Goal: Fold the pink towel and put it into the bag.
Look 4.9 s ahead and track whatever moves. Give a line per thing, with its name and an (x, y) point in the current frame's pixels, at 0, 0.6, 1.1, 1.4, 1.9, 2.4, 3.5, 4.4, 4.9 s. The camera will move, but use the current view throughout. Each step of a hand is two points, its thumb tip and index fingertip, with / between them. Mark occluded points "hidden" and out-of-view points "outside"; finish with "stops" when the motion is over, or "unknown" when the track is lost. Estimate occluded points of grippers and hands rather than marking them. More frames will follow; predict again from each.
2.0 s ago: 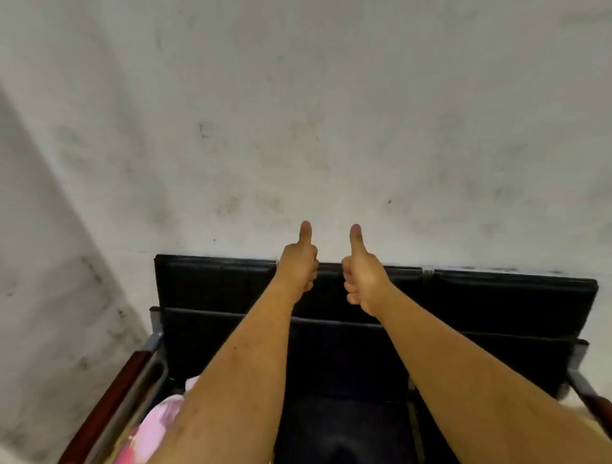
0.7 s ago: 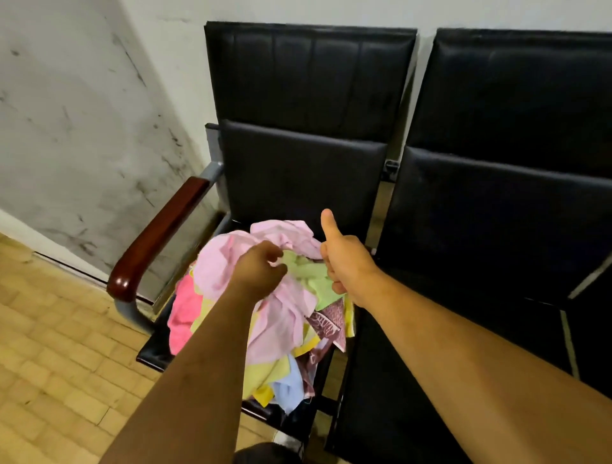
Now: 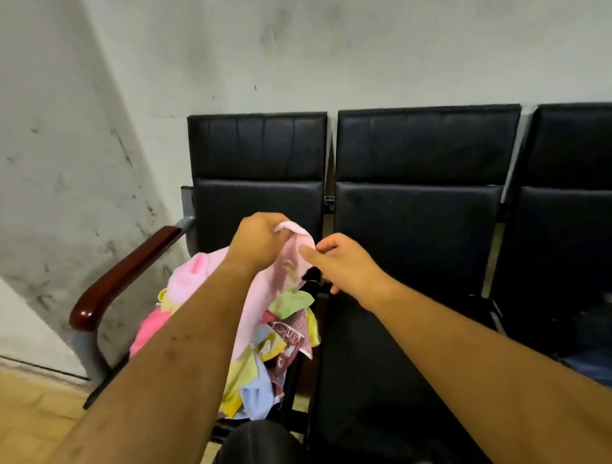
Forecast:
pink towel: (268, 282) (442, 253) (510, 291) (517, 277) (536, 293) (499, 185) (517, 351) (461, 335) (457, 333)
left hand: (287, 229)/(296, 234) (375, 212)/(375, 216) (422, 201)/(428, 201) (407, 220)/(414, 223) (393, 242)/(395, 238) (365, 128)/(385, 116) (369, 324)/(383, 324) (382, 330)/(389, 330) (368, 315)/(364, 303)
right hand: (300, 249)/(314, 252) (439, 171)/(428, 182) (448, 288)/(453, 289) (481, 238)/(476, 249) (521, 269)/(535, 271) (575, 141)/(573, 158) (496, 336)/(504, 341) (488, 326)/(482, 325) (489, 329)/(494, 316)

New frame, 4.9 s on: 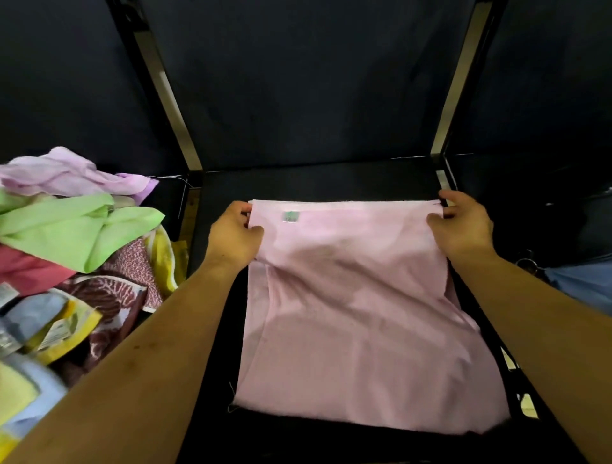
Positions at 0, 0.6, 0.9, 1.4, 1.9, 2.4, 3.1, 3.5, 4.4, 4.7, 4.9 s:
pink towel: (361, 316) (361, 319) (360, 321) (361, 319) (361, 315) (339, 161) (316, 350) (302, 203) outside (299, 137) (307, 365)
left hand: (255, 226)/(249, 206) (259, 227)/(247, 196) (256, 216)/(247, 209) (264, 220)/(257, 208) (251, 195)/(250, 204) (97, 13)/(106, 18) unknown
right hand: (433, 214)/(441, 192) (429, 216)/(436, 197) (423, 220)/(427, 211) (423, 207)/(427, 206) (427, 198)/(431, 203) outside unknown

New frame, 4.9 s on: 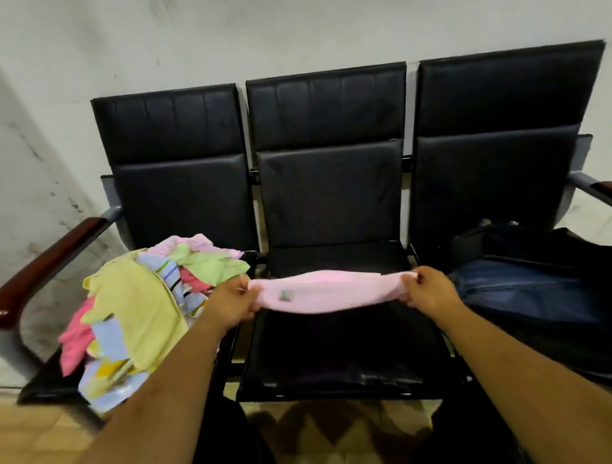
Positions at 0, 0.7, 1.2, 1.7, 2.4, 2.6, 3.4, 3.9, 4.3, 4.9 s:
pink towel: (330, 292) (337, 328) (337, 329) (335, 326) (332, 324) (329, 325) (301, 320) (296, 323) (299, 325) (321, 306)
left hand: (258, 288)/(252, 297) (277, 301)/(272, 304) (277, 300)/(272, 303) (334, 332)/(331, 323) (347, 340)/(342, 330) (300, 315)/(297, 311) (284, 306)/(278, 303) (273, 313)/(267, 305) (273, 315)/(270, 317) (297, 288)/(310, 306)
right hand: (403, 279)/(405, 286) (394, 299)/(396, 301) (382, 297)/(385, 298) (390, 322)/(411, 319) (382, 333)/(387, 339) (376, 321)/(381, 319) (280, 346)/(278, 329) (303, 324)/(311, 319) (309, 315)/(314, 320) (325, 286)/(325, 283)

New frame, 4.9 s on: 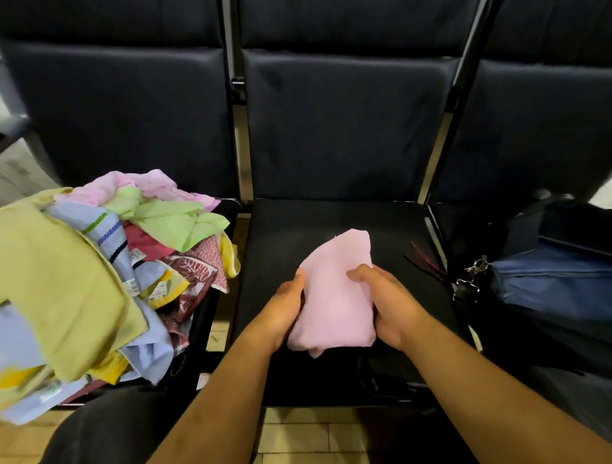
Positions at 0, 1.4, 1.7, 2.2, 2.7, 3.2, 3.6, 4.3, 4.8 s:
pink towel: (335, 295) outside outside outside (611, 278) outside outside outside outside
left hand: (300, 265)/(315, 288) (598, 290)/(596, 260) outside/(602, 257) outside/(607, 275) (609, 290)/(578, 270) outside/(590, 273) outside/(597, 289) outside outside
right hand: (347, 272)/(344, 265) outside outside outside (608, 273)/(611, 256) outside outside outside outside

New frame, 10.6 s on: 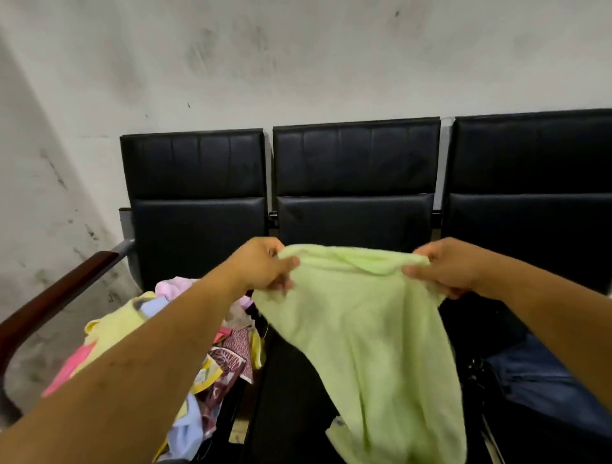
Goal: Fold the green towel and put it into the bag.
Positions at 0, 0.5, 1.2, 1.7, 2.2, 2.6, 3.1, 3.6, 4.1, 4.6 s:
light green towel: (378, 340) (330, 205) (348, 425) (341, 371) (339, 369) (351, 368) (351, 361) (351, 361) (351, 363) (352, 373)
left hand: (299, 261)/(290, 265) (246, 131)/(238, 130) (284, 415)/(274, 412) (290, 316)/(284, 319) (298, 328)/(303, 308) (308, 326)/(301, 312) (293, 312)/(291, 312) stops
right hand: (401, 272)/(408, 279) (399, 135)/(400, 158) (418, 397)/(433, 428) (390, 316)/(390, 326) (370, 332)/(368, 325) (394, 332)/(394, 326) (402, 321)/(398, 313) (401, 317)/(403, 313) (389, 315)/(397, 312) (393, 308)/(397, 313)

